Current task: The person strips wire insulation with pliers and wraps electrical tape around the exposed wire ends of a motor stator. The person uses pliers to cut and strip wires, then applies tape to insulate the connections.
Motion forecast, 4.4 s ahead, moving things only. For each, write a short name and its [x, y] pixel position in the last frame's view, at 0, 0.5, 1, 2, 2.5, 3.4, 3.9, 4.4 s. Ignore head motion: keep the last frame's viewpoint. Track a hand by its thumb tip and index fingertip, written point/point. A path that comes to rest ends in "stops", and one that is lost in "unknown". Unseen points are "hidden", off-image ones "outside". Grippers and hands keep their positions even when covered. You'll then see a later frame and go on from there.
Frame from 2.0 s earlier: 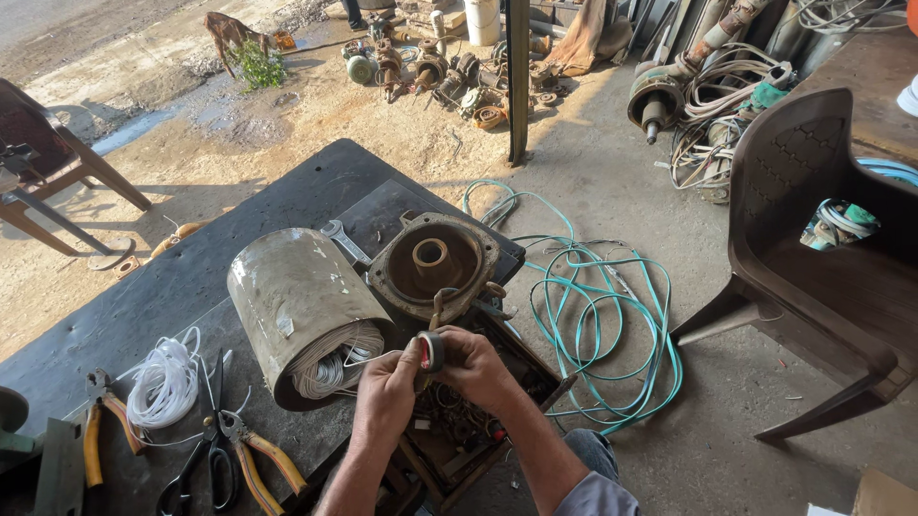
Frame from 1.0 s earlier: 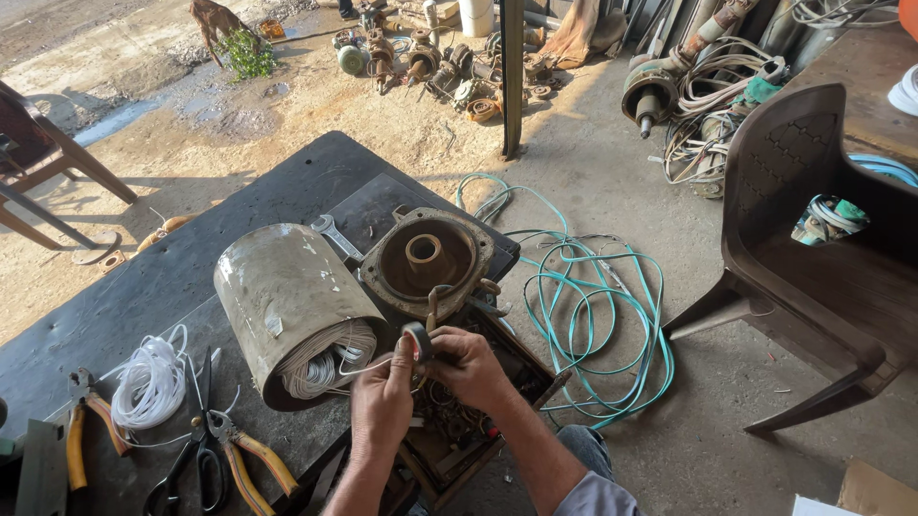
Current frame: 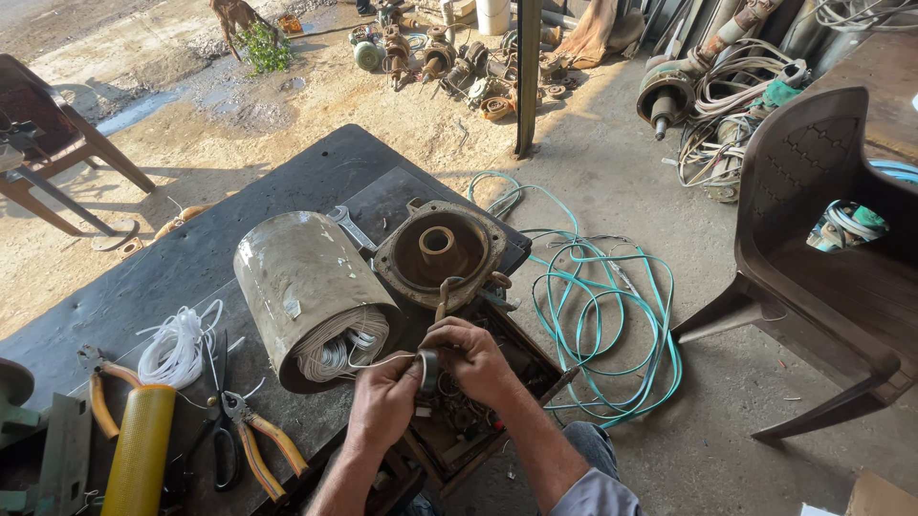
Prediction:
black electrical tape roll: [426, 371] [411, 385] [426, 417] [428, 424] [420, 424] [397, 359] [399, 364] [404, 364]
spliced motor lead wires: [402, 357] [409, 342] [400, 355] [400, 355] [400, 355] [399, 334] stops
left hand: [421, 362]/[430, 368] [406, 378]/[407, 384] [413, 406]/[410, 380] [400, 403]/[412, 411] [401, 396]/[402, 402] [395, 328]/[386, 331] [387, 342]/[397, 334] [402, 333]/[387, 340]
right hand: [433, 355]/[423, 349] [425, 352]/[424, 327] [440, 406]/[420, 386] [436, 407]/[420, 394] [427, 409]/[415, 401] [390, 349]/[387, 346] [393, 354]/[390, 351] [398, 356]/[394, 351]

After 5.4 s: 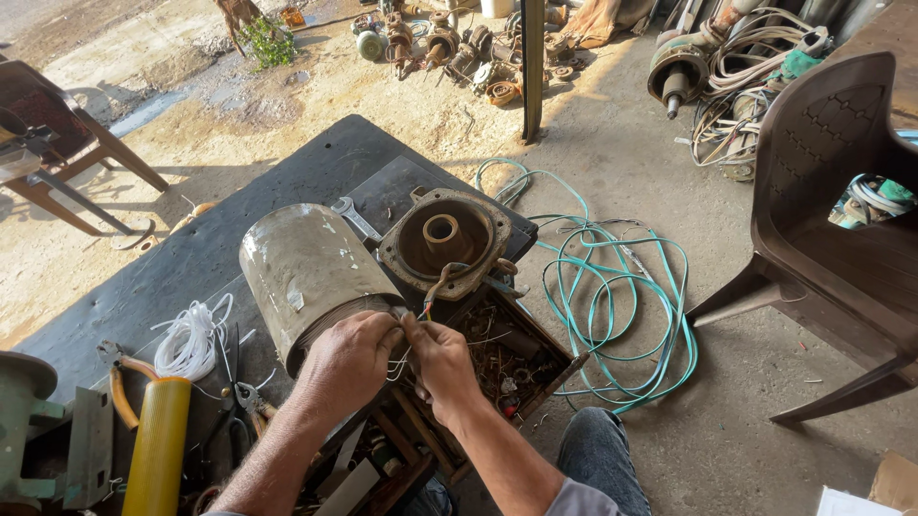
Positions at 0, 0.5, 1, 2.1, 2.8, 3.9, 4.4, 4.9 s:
black electrical tape roll: [400, 324] [415, 315] [416, 345] [419, 357] [423, 353] [434, 357] [397, 310] [412, 370]
spliced motor lead wires: [397, 358] [398, 352] [396, 341] [395, 341] [409, 344] [410, 344] [415, 351] [410, 341]
left hand: [393, 332]/[391, 341] [378, 348]/[379, 326] [404, 338]/[398, 303] [421, 351]/[427, 363] [397, 341]/[394, 305] [395, 340]/[396, 327] [404, 358]/[398, 350] [401, 342]/[398, 343]
right hand: [405, 322]/[400, 344] [425, 339]/[407, 314] [419, 323]/[423, 325] [431, 347]/[422, 324] [423, 371]/[424, 366] [436, 375]/[434, 370] [409, 320]/[397, 306] [429, 351]/[419, 344]

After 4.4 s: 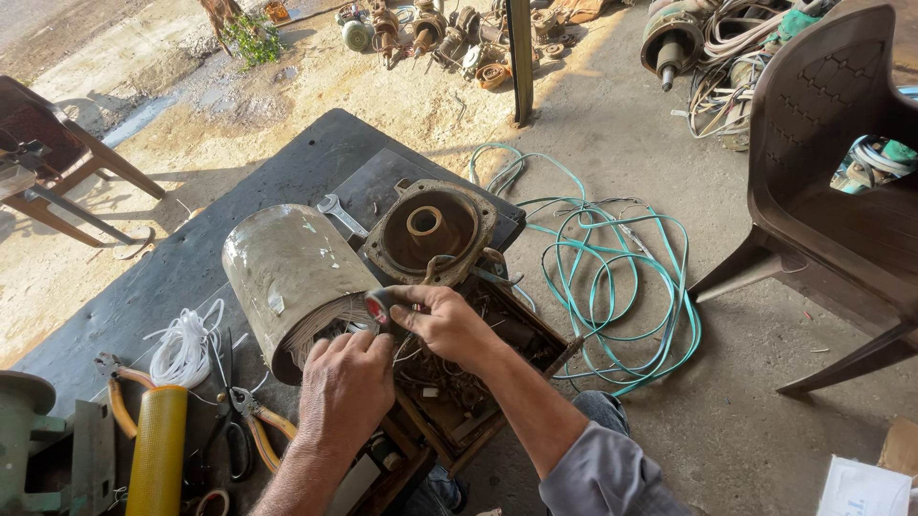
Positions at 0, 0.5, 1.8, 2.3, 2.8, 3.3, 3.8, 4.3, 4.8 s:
black electrical tape roll: [382, 305] [400, 364] [409, 336] [398, 348] [387, 358] [416, 365] [421, 348] [409, 345] [423, 339]
spliced motor lead wires: [402, 345] [396, 336] [399, 331] [396, 326] [399, 324] [403, 330] [400, 336] [403, 340] [397, 334]
left hand: [390, 353]/[384, 345] [387, 338]/[385, 338] [394, 353]/[382, 361] [392, 328]/[388, 334] [389, 326]/[388, 344] [391, 337]/[385, 356] [392, 355]/[377, 358] [389, 344]/[380, 351] [385, 333]/[385, 336]
right hand: [393, 315]/[381, 301] [416, 345]/[407, 338] [426, 322]/[404, 330] [411, 340]/[388, 330] [410, 334]/[389, 317] [411, 330]/[398, 338] [433, 315]/[409, 337] [421, 345]/[395, 330] [421, 348]/[408, 331]

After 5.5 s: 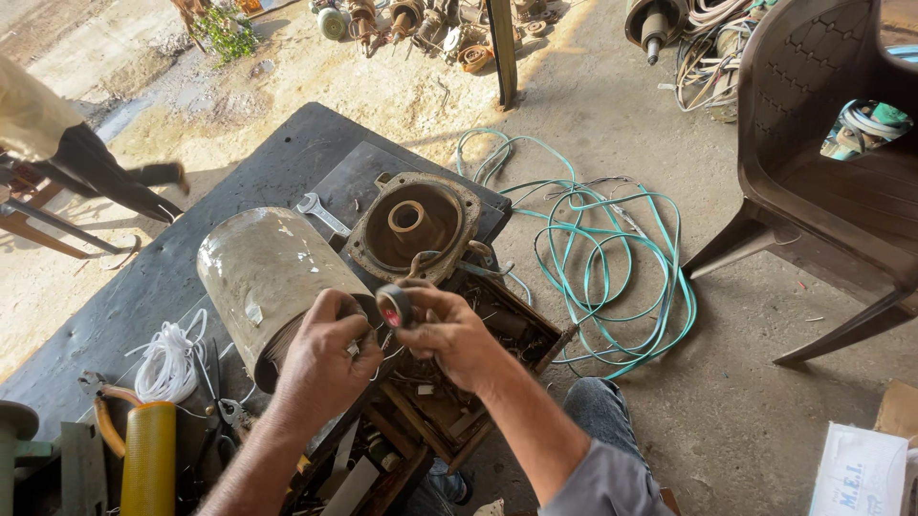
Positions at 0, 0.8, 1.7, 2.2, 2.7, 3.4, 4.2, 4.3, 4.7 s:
black electrical tape roll: [393, 307] [377, 293] [375, 308] [383, 331] [384, 326] [381, 325] [363, 289] [372, 289] [388, 304]
left hand: [371, 341]/[367, 342] [379, 330]/[367, 341] [376, 328]/[366, 322] [365, 320]/[369, 317] [367, 313]/[367, 310] [367, 312]/[367, 308] [370, 326]/[359, 330] [373, 324]/[362, 325] [385, 325]/[378, 317]
right hand: [401, 336]/[391, 301] [380, 315]/[375, 300] [386, 300]/[399, 290] [371, 348]/[396, 322] [368, 330]/[392, 310] [366, 330]/[386, 320] [370, 294]/[367, 290] [369, 292]/[369, 294] [383, 298]/[395, 298]

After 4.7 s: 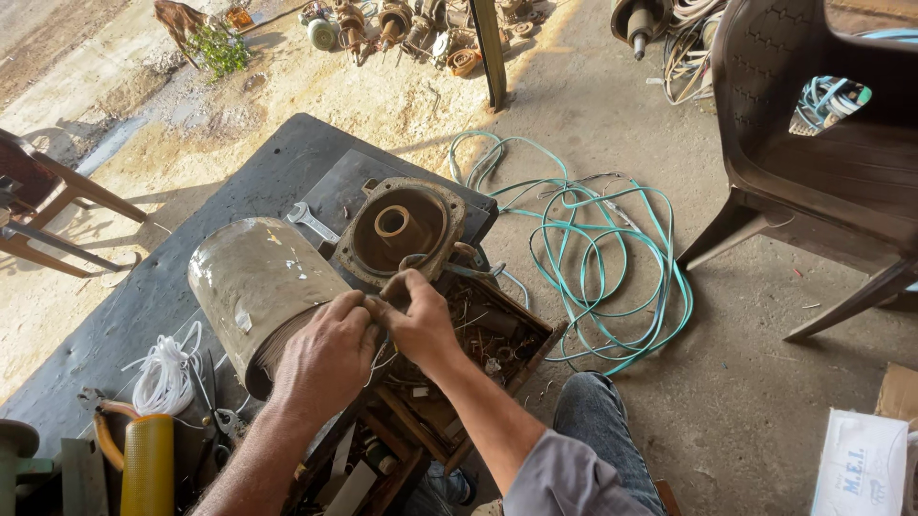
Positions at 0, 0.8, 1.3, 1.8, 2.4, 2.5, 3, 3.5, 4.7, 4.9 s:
black electrical tape roll: [376, 307] [396, 327] [374, 292] [406, 321] [377, 298] [391, 283] [394, 332] [399, 328] [410, 335] [405, 333]
spliced motor lead wires: [380, 347] [377, 345] [391, 322] [404, 301] [398, 323] [397, 327] [390, 348] [397, 338] stops
left hand: [373, 327]/[366, 320] [363, 328]/[359, 326] [377, 306]/[379, 298] [398, 303]/[391, 312] [395, 330]/[390, 316] [399, 326]/[394, 308] [378, 321]/[379, 331] [382, 318]/[382, 327] [397, 315]/[403, 332] [394, 316]/[400, 334]
right hand: [370, 301]/[383, 301] [400, 332]/[398, 328] [367, 282]/[367, 282] [406, 301]/[409, 296] [386, 288]/[381, 287] [380, 285]/[386, 286] [416, 331]/[405, 333] [402, 328]/[403, 326] [409, 327]/[405, 323] [410, 328]/[411, 323]

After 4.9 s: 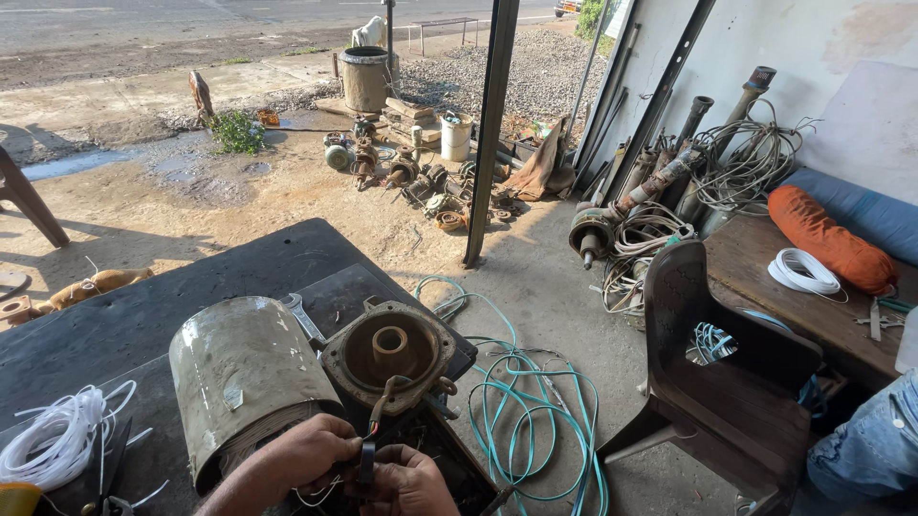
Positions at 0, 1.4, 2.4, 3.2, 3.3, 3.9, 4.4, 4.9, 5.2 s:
black electrical tape roll: [366, 463] hidden outside outside outside [406, 474] [385, 493] [376, 488] [369, 488]
spliced motor lead wires: [339, 473] [360, 444] [343, 456] [334, 471] [334, 471] [343, 462] [346, 442] [347, 457] [347, 456]
left hand: [359, 441]/[356, 462] [360, 441]/[357, 439] [318, 447]/[314, 435] outside outside [354, 515]/[341, 466] [360, 477]/[343, 436] [329, 464]/[335, 444] [345, 464]/[347, 458]

